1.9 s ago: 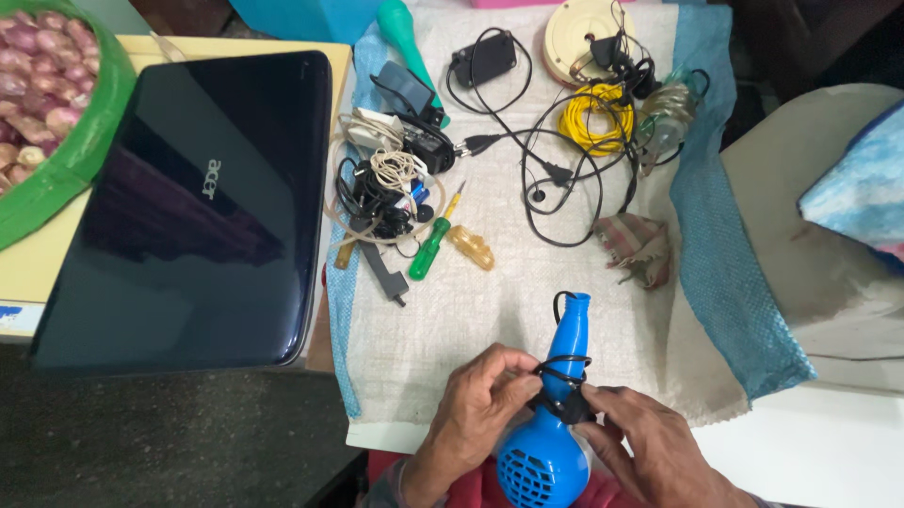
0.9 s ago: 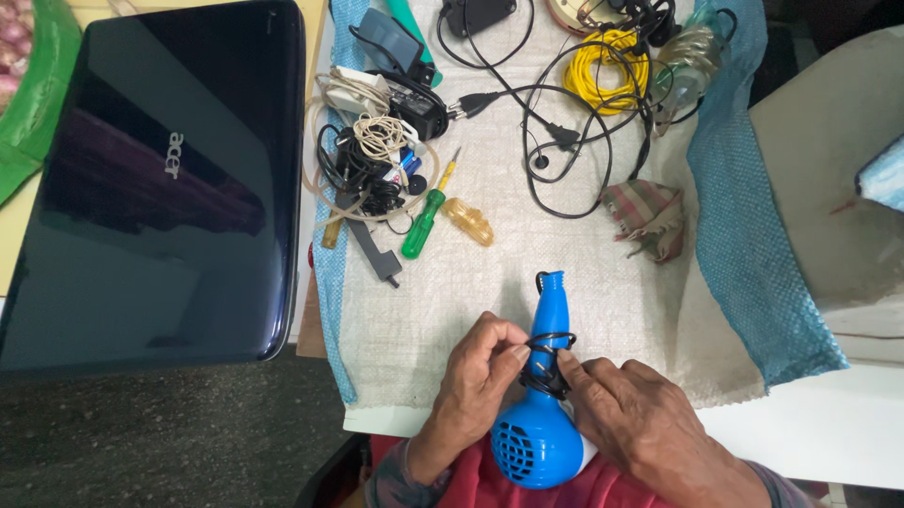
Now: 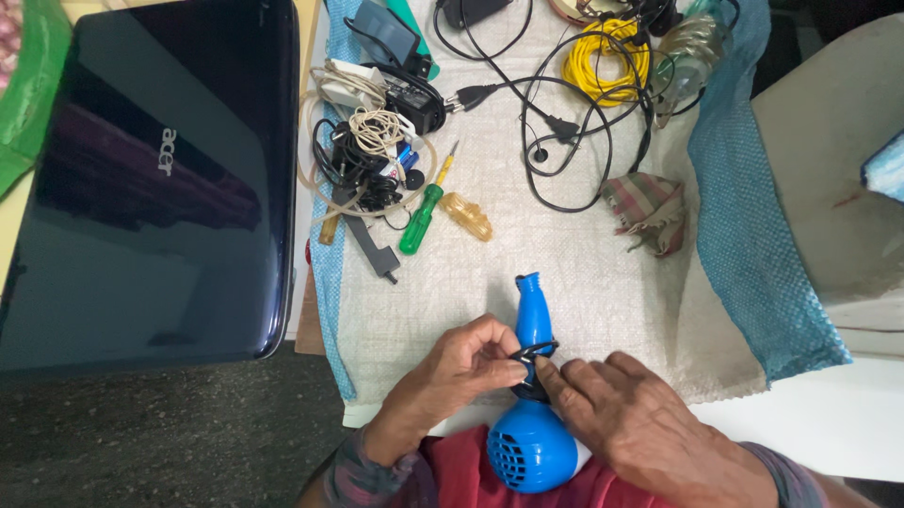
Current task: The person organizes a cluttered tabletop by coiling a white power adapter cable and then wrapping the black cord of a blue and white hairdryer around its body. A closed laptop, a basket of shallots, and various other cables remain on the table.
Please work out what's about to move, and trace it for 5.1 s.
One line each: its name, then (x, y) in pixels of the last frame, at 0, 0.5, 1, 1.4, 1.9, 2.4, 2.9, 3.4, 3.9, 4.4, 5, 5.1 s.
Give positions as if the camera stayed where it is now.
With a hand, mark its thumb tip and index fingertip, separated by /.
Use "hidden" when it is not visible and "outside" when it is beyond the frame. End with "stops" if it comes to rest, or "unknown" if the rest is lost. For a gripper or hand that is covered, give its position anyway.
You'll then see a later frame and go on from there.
blue and white hairdryer with black cord: (534, 411) (533, 416) (534, 409) (530, 411) (533, 407) (531, 410) (526, 411) (527, 409) (518, 399) (506, 391) (500, 409) (501, 408)
left hand: (519, 372)/(514, 362) (517, 380)/(508, 369) (512, 387)/(514, 370) (514, 389)/(504, 380) (524, 382)/(512, 369) (513, 404)/(514, 367) (519, 396)/(503, 371) (519, 403)/(510, 382) (512, 501)/(480, 363) (494, 474)/(476, 356) (457, 469)/(479, 363) (458, 469)/(479, 365)
right hand: (566, 417)/(541, 364) (552, 412)/(539, 348) (552, 407)/(547, 354) (547, 403)/(538, 356) (545, 396)/(540, 350) (552, 399)/(542, 356) (550, 402)/(532, 362) (541, 400)/(539, 373) (561, 454)/(540, 324) (535, 428)/(515, 337) (532, 412)/(508, 345) (531, 409)/(509, 347)

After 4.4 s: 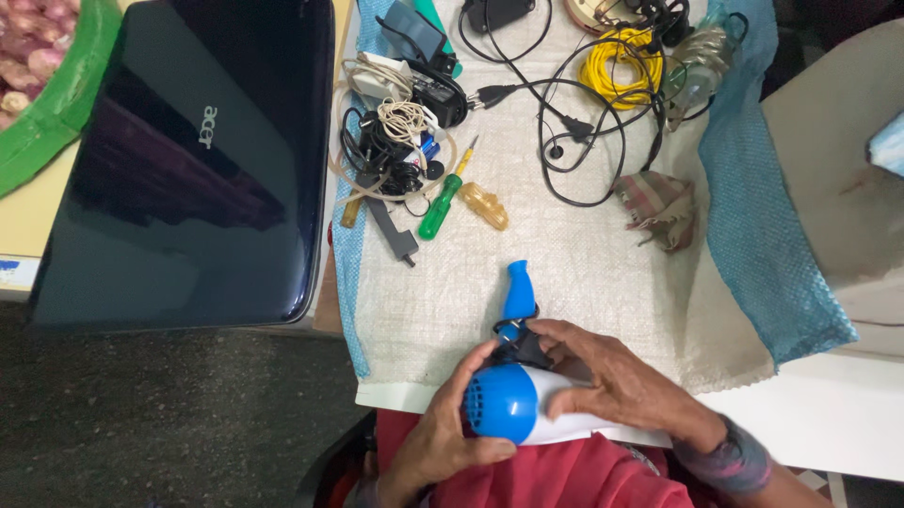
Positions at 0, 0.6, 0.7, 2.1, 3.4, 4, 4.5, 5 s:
blue and white hairdryer with black cord: (520, 375) (515, 390) (515, 390) (524, 128) (592, 130) (583, 127) (595, 135) (592, 143)
left hand: (508, 452)/(489, 343) (473, 444)/(492, 350) (474, 445)/(492, 352) (468, 157)/(492, 119) (465, 145)/(471, 108) (466, 149)/(480, 119) (551, 178)/(542, 152) (539, 195)/(537, 171)
right hand: (548, 410)/(529, 324) (546, 393)/(524, 329) (544, 391)/(524, 331) (557, 188)/(567, 161) (599, 208)/(567, 160) (612, 192)/(569, 158) (652, 159)/(584, 149) (667, 164)/(587, 159)

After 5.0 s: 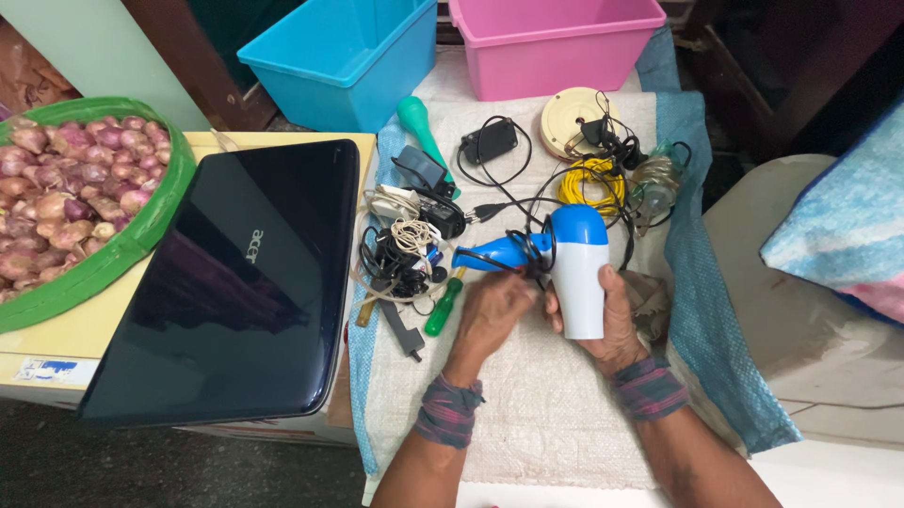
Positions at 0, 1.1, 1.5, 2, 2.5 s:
blue and white hairdryer with black cord: (561, 251) (566, 248) (565, 254) (578, 256) (541, 293)
left hand: (524, 293)/(522, 273) (526, 283)/(533, 272) (533, 294)/(532, 275) (527, 296)/(522, 288) (481, 267)/(468, 236)
right hand: (613, 266)/(556, 263) (616, 265)/(557, 261) (619, 269)/(560, 268) (636, 271)/(574, 267) (592, 304)/(542, 295)

